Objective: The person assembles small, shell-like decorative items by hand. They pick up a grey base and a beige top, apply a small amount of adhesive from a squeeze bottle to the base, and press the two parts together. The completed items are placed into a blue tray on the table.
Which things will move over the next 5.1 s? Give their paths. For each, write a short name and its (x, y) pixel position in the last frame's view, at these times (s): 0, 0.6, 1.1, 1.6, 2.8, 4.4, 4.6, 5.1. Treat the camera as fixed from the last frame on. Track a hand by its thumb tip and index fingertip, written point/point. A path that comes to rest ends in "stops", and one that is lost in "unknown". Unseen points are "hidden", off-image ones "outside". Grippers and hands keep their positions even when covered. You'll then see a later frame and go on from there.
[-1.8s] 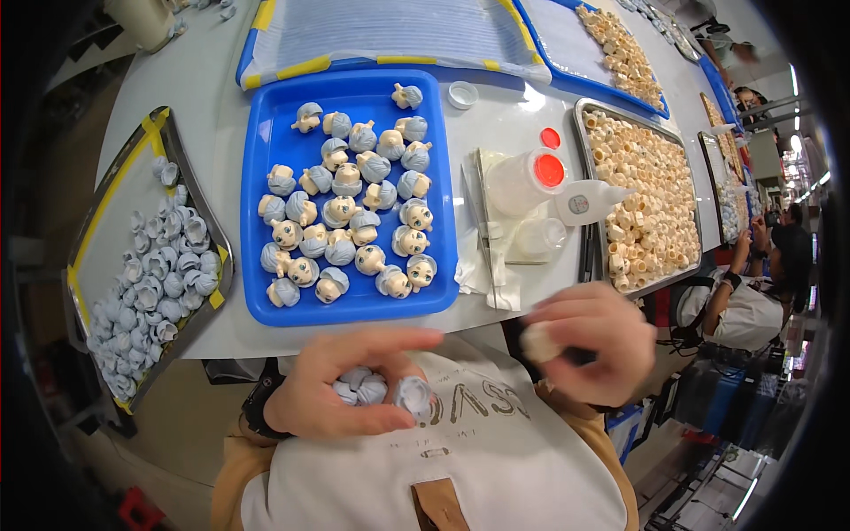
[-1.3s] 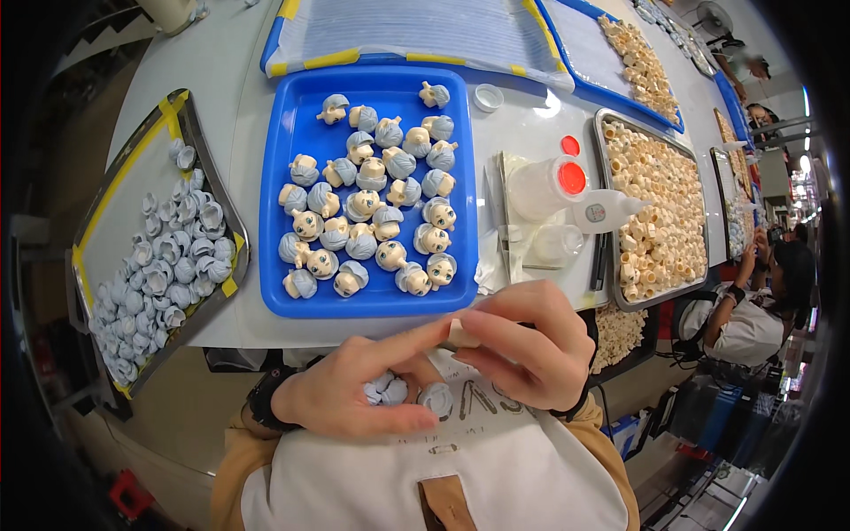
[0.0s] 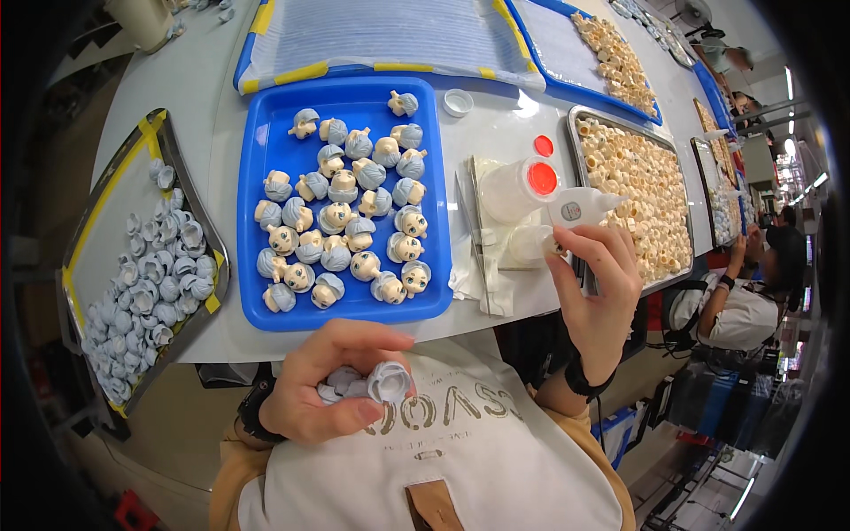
beige doll head: (555, 244) (559, 249) (449, 377) (417, 374) (426, 288) stops
grey-blue hair shell: (388, 382) (397, 383) (405, 359) (401, 369) (419, 289) (417, 278) stops
beige doll head: hidden hidden hidden hidden hidden (624, 280) (624, 280) (481, 396)
grey-blue hair shell: hidden hidden hidden hidden hidden (362, 330) (366, 329) (422, 377)
bunch of grey-blue hair shells: (343, 386) (347, 382) (348, 368) (346, 370) (326, 353) (329, 342) (330, 340) (381, 376)
left hand: (373, 416)/(397, 343) (388, 415)/(402, 354) (401, 391)/(394, 333) (403, 393)/(394, 297) (320, 339)/(344, 321) (363, 362)/(374, 295) (364, 360)/(377, 295) (420, 407)/(436, 360)
right hand: (559, 259)/(566, 237) (562, 267)/(580, 251) (455, 386)/(464, 361) (428, 407)/(417, 350) (448, 311)/(445, 288) (609, 281)/(620, 265) (611, 275)/(621, 261) (482, 401)/(478, 377)

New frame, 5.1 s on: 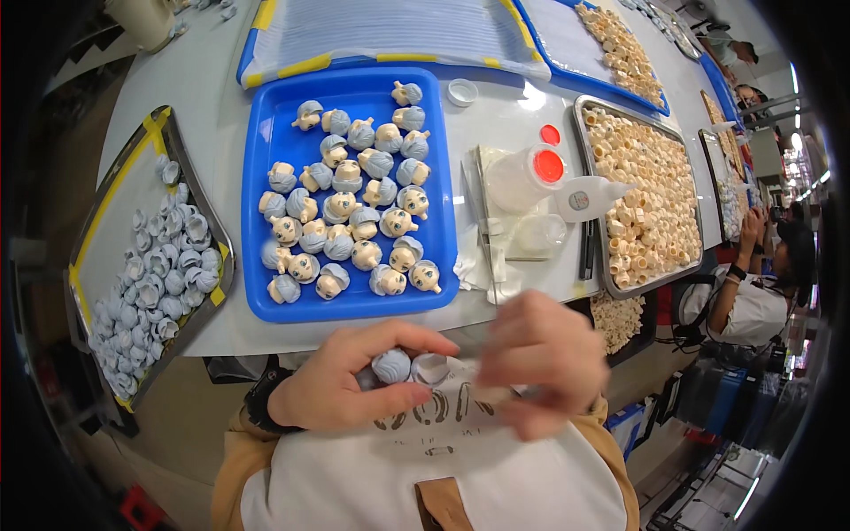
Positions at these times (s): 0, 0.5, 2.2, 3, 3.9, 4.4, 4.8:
beige doll head: (489, 389) (432, 367) (563, 236) (575, 236) (530, 314) (471, 341) (452, 352)
grey-blue hair shell: (429, 369) (416, 372) (403, 354) (407, 358) (418, 363) (415, 360) (419, 372)
bunch of grey-blue hair shells: (386, 368) (380, 368) (361, 347) (360, 348) (364, 350) (361, 347) (364, 355)
left hand: (426, 400)/(443, 352) (416, 395)/(435, 348) (399, 380)/(408, 325) (396, 382)/(406, 331) (405, 395)/(406, 334) (400, 389)/(398, 321) (400, 405)/(401, 337)
right hand: (489, 394)/(486, 368) (443, 370)/(437, 346) (572, 245)/(582, 227) (581, 250)/(598, 235) (564, 316)/(510, 286) (484, 310)/(458, 329) (461, 319)/(448, 336)

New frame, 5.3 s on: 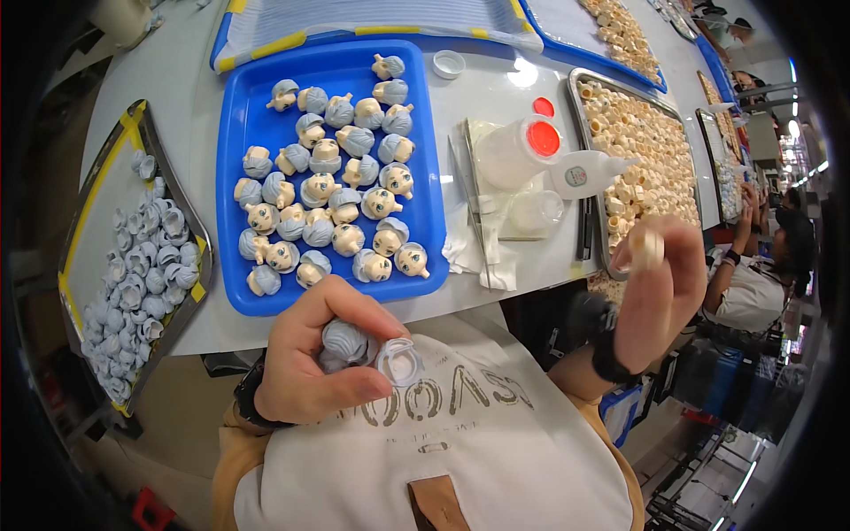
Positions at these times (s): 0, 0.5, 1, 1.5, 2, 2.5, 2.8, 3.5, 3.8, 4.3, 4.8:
beige doll head: (647, 248) (562, 206) (560, 215) (456, 347) (420, 363) (401, 325) (454, 294) (391, 276) (402, 263) stops
grey-blue hair shell: (400, 361) (397, 362) (399, 360) (403, 354) (400, 360) (389, 338) (439, 298) (396, 265) (402, 253) stops
bunch of grey-blue hair shells: (345, 345) (343, 346) (343, 344) (342, 342) (346, 346) (343, 322) (231, 310) (255, 321) (281, 323) (356, 355) (356, 373)
white glue squeeze bottle: (584, 174) (584, 174) (584, 174) (584, 174) (584, 174) (584, 174) (584, 174) (584, 174) (584, 174) (586, 177) (616, 258)
left hand: (387, 396)/(384, 327) (384, 396)/(381, 329) (384, 396)/(381, 327) (388, 388)/(383, 321) (396, 381)/(388, 317) (364, 312)/(389, 265) (194, 313)/(236, 260) (220, 309)/(256, 285) (276, 329)/(316, 295) (372, 371)/(407, 334) (372, 399)/(412, 360)
right hand: (645, 273)/(639, 234) (572, 214)/(580, 193) (560, 224)/(580, 209) (459, 376)/(472, 314) (428, 394)/(419, 335) (387, 356)/(393, 299) (432, 312)/(449, 268) (425, 300)/(413, 283) (438, 302)/(435, 281) (590, 194)/(611, 177) (615, 260)/(627, 229)

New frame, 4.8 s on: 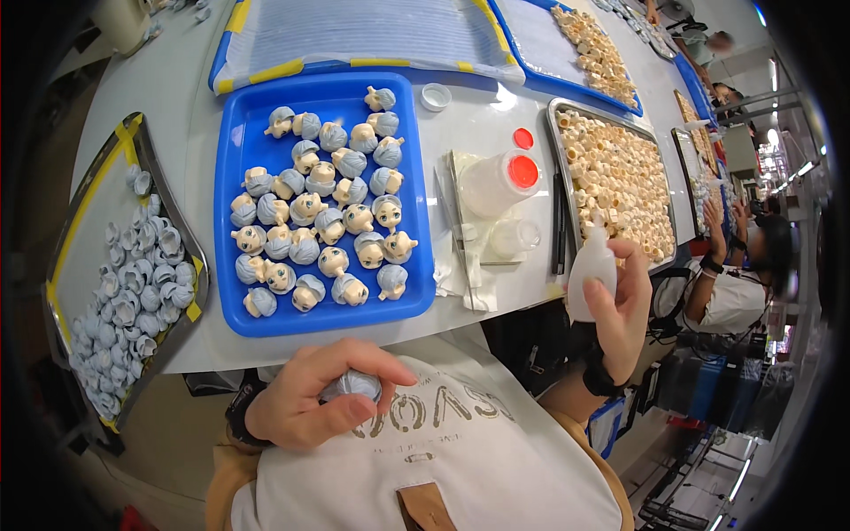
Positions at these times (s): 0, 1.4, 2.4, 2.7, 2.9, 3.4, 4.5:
bunch of grey-blue hair shells: (353, 389) (357, 384) (359, 382) (359, 381) (360, 380) (359, 380) (333, 360)
white glue squeeze bottle: (591, 276) (584, 284) (585, 284) (584, 283) (583, 283) (580, 280) (555, 201)
left hand: (371, 412)/(405, 375) (377, 410)/(407, 367) (379, 405)/(408, 368) (379, 403)/(405, 369) (379, 401)/(404, 368) (378, 398)/(403, 369) (338, 375)/(350, 363)
right hand: (590, 278)/(601, 249) (583, 284)/(596, 255) (583, 285)/(591, 254) (582, 285)/(584, 251) (581, 285)/(582, 250) (581, 283)/(582, 246) (644, 261)/(653, 242)

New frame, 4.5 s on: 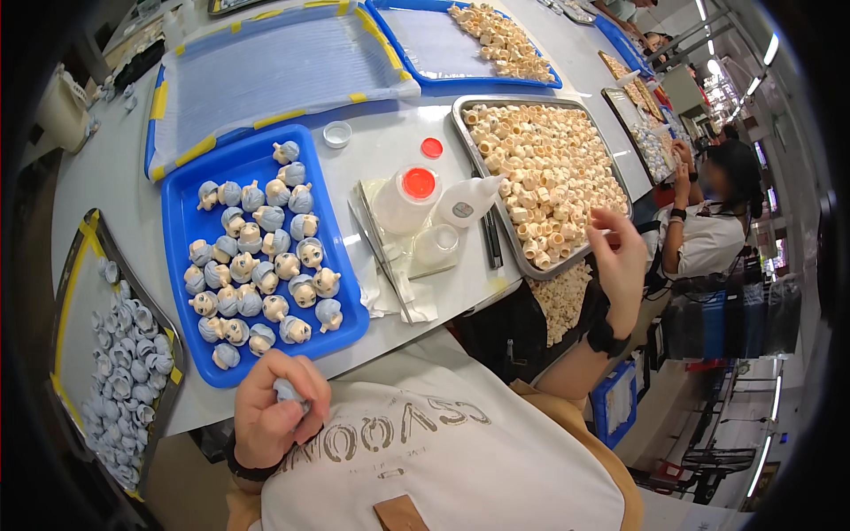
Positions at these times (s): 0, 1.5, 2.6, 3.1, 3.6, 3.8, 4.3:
bunch of grey-blue hair shells: (288, 393) (313, 402) (314, 409) (324, 413) (289, 397) stops
beige doll head: hidden (351, 405) (375, 376) (384, 373) (474, 247) (455, 238) (461, 241)
grey-blue hair shell: hidden (342, 410) (357, 401) (369, 402) (335, 386) stops
left hand: (295, 405)/(305, 393) (359, 429)/(354, 399) (361, 420)/(374, 385) (372, 426)/(382, 386) (346, 412)/(344, 363) (341, 414)/(335, 362) (325, 404)/(331, 356)
right hand: (591, 231)/(595, 210) (372, 415)/(359, 393) (401, 383)/(378, 365) (407, 378)/(382, 361) (488, 264)/(482, 234) (471, 250)/(460, 227) (475, 253)/(474, 233)

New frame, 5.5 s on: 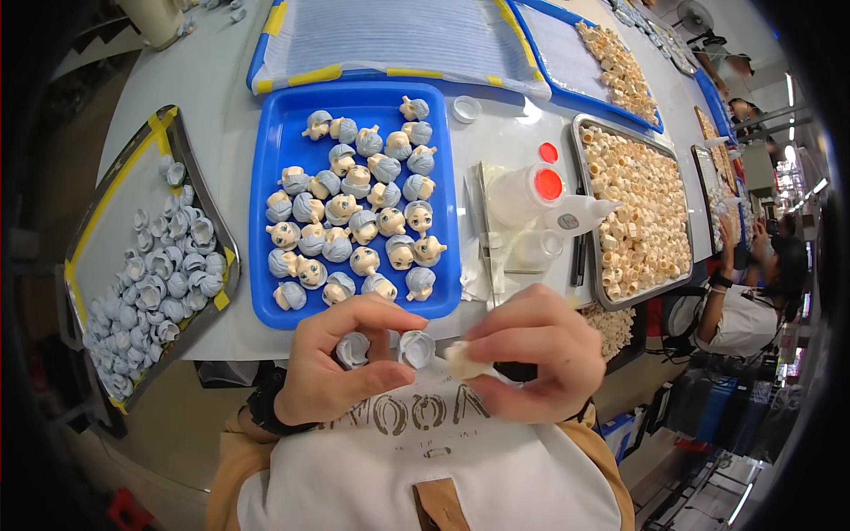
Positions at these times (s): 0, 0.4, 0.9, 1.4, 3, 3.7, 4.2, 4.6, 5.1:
bunch of grey-blue hair shells: (353, 349) (351, 352) (348, 347) (357, 349) hidden (363, 373) (360, 368) (357, 364) (353, 358)
beige doll head: (464, 360) (425, 356) (405, 352) (417, 341) (420, 287) stops
grey-blue hair shell: (416, 349) (408, 353) (391, 351) (407, 351) (420, 278) stops
beige doll head: hidden hidden hidden hidden (663, 296) (442, 332) (556, 305) (577, 254) (563, 245)
grey-blue hair shell: hidden hidden hidden hidden (392, 338) (415, 358) (410, 341) (408, 346) (402, 341)
left hand: (413, 380)/(413, 324) (414, 383)/(414, 330) (370, 336)/(405, 333) (385, 334)/(405, 349) (396, 372)/(417, 307) (415, 386)/(432, 329) (408, 370)/(427, 308) (382, 360)/(419, 324) (390, 368)/(413, 314)
right hand: (477, 371)/(478, 345) (447, 370)/(434, 343) (401, 365)/(407, 314) (397, 363)/(416, 314) (657, 297)/(665, 281) (456, 356)/(442, 335) (542, 321)/(566, 298) (575, 269)/(584, 243) (565, 259)/(567, 234)

